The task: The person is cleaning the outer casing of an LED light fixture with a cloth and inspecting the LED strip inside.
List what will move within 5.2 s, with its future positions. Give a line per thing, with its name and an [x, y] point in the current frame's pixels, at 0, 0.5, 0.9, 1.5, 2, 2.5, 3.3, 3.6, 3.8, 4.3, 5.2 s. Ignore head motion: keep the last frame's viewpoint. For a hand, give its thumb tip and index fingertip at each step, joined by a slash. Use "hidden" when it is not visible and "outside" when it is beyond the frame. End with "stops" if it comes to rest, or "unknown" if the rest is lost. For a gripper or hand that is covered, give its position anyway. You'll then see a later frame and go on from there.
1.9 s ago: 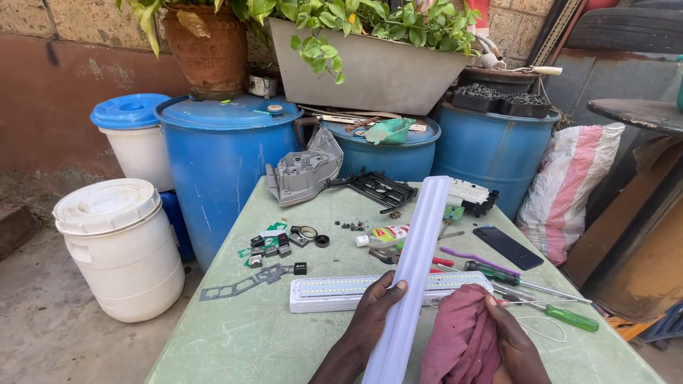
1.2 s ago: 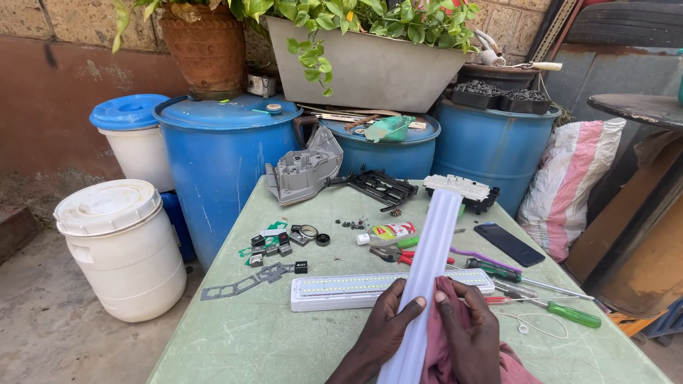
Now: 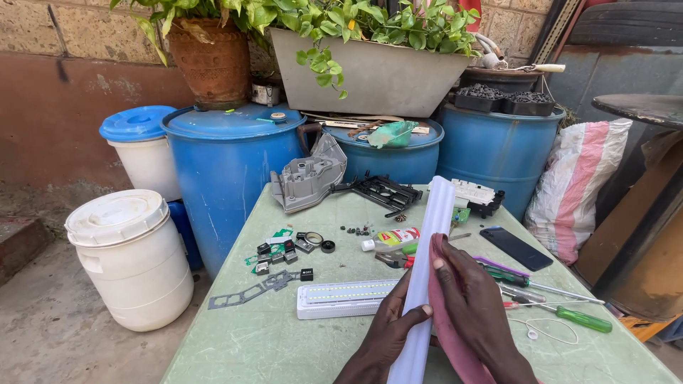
long white plastic light cover: [419, 293] [429, 303] [429, 312] [445, 330] [438, 330] [442, 334] [453, 343] [459, 342] [470, 343] [454, 312] [446, 308]
pink cloth: [450, 331] [457, 327] [459, 347] [503, 347] [474, 364] [499, 358] [507, 350] [511, 336] [516, 341] [492, 325] [506, 322]
left hand: [433, 304]/[428, 259] [433, 306]/[446, 285] [436, 309]/[447, 285] [447, 332]/[460, 306] [445, 318]/[456, 304] [446, 337]/[459, 310] [455, 356]/[466, 325] [455, 362]/[469, 336] [461, 369]/[475, 336] [442, 317]/[465, 298] [429, 314]/[456, 300]
right hand: [439, 263]/[434, 237] [441, 279]/[442, 279] [444, 288]/[439, 289] [483, 267]/[479, 266] [442, 319]/[442, 328] [469, 279]/[466, 284] [499, 258]/[497, 262] [505, 258]/[526, 272] [514, 263]/[517, 271] [512, 250]/[508, 254] [510, 232]/[504, 234]

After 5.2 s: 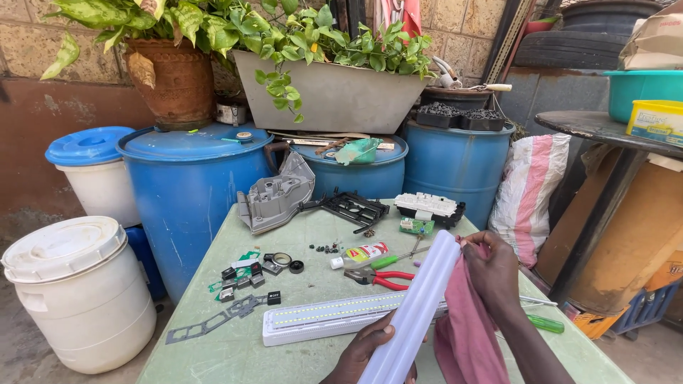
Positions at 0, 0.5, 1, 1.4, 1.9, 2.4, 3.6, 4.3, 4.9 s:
long white plastic light cover: [410, 322] [419, 325] [403, 324] [411, 326] [411, 325] [407, 328] [378, 316] [388, 324] [386, 318]
pink cloth: [467, 331] [461, 334] [449, 330] [456, 325] [458, 327] [453, 330] [426, 356] [457, 362] [440, 354]
left hand: [393, 330]/[419, 314] [411, 342]/[424, 314] [402, 333]/[414, 308] [407, 342]/[420, 315] [410, 340]/[422, 311] [404, 340]/[417, 309] [399, 335]/[396, 309] [403, 349]/[414, 317] [366, 302]/[406, 334]
right hand: [466, 243]/[461, 246] [458, 259]/[452, 259] [432, 257]/[432, 258] [448, 256]/[454, 245] [446, 256]/[445, 245] [440, 254]/[436, 254] [418, 334]/[405, 310] [482, 339]/[460, 324] [446, 318]/[446, 314]

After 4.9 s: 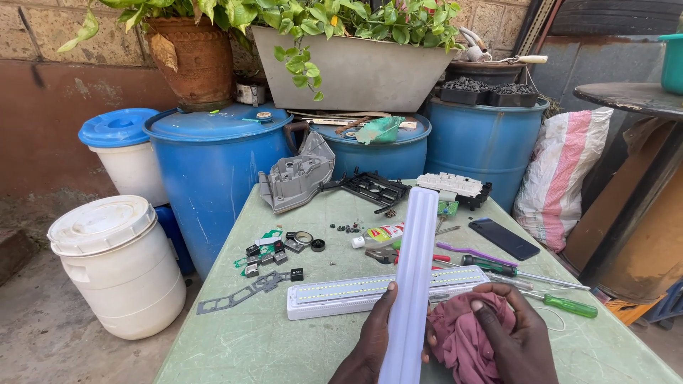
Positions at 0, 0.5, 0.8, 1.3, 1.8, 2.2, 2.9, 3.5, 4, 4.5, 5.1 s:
long white plastic light cover: [411, 299] [413, 303] [417, 298] [406, 298] [412, 299] [409, 294] [410, 294] [410, 296] [406, 301] [403, 314] [406, 311]
pink cloth: [467, 336] [444, 331] [445, 329] [442, 341] [447, 354] [447, 349] [441, 349] [440, 347] [437, 354] [434, 372] [450, 361]
left hand: [391, 282]/[432, 315] [410, 291]/[430, 288] [417, 297]/[430, 283] [416, 296]/[427, 302] [417, 309]/[431, 305] [409, 309]/[430, 288] [412, 311]/[430, 281] [411, 309]/[429, 279] [407, 310]/[427, 289] [403, 306]/[418, 309] [400, 299]/[413, 298]
right hand: [475, 300]/[474, 296] [419, 305]/[422, 293] [432, 301]/[423, 288] [428, 299]/[435, 291] [424, 302]/[428, 308] [427, 288]/[423, 289] [421, 288]/[419, 285] [426, 288]/[420, 277] [425, 288]/[418, 281] [422, 313]/[414, 313] [427, 279]/[418, 272]

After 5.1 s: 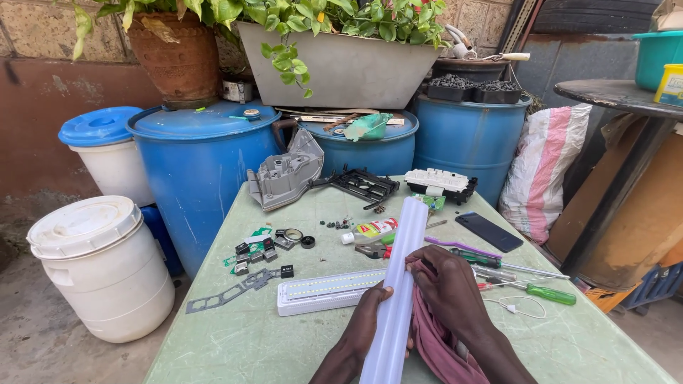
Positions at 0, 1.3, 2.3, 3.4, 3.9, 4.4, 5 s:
long white plastic light cover: [396, 301] [406, 310] [408, 317] [392, 322] [377, 308] [376, 311] [369, 303]
pink cloth: [440, 347] [459, 327] [464, 334] [448, 348] [462, 359] [465, 372] [454, 378]
left hand: [390, 289]/[403, 289] [401, 300]/[417, 308] [404, 303]/[420, 307] [394, 290]/[407, 303] [373, 277]/[386, 296] [371, 277]/[387, 293] [365, 273]/[381, 281]
right hand: [416, 269]/[407, 263] [437, 235]/[438, 232] [440, 244]/[434, 247] [411, 275]/[408, 283] [384, 369]/[377, 366] [387, 357]/[378, 346] outside

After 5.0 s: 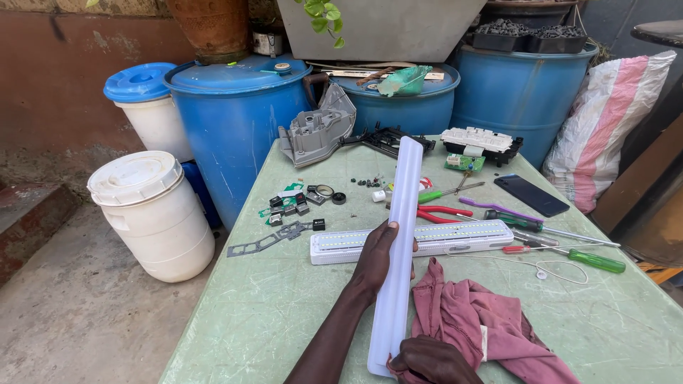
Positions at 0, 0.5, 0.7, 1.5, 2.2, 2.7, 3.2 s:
long white plastic light cover: [398, 251] [382, 238] [379, 241] [382, 246] [381, 241] [395, 247] [378, 238]
pink cloth: [480, 325] [480, 320] [481, 319] [483, 318] [477, 317] [483, 317] [520, 291]
left hand: [396, 221]/[412, 230] [372, 208]/[403, 232] [367, 209]/[400, 228] [367, 211]/[401, 229] [365, 207]/[401, 226] [388, 217]/[411, 230] [361, 205]/[398, 224]
right hand: [397, 365]/[392, 369] [423, 342]/[420, 342] [438, 331]/[431, 333] [441, 322]/[418, 318] [428, 297]/[422, 293] [410, 295]/[407, 293] [587, 256]/[580, 261]

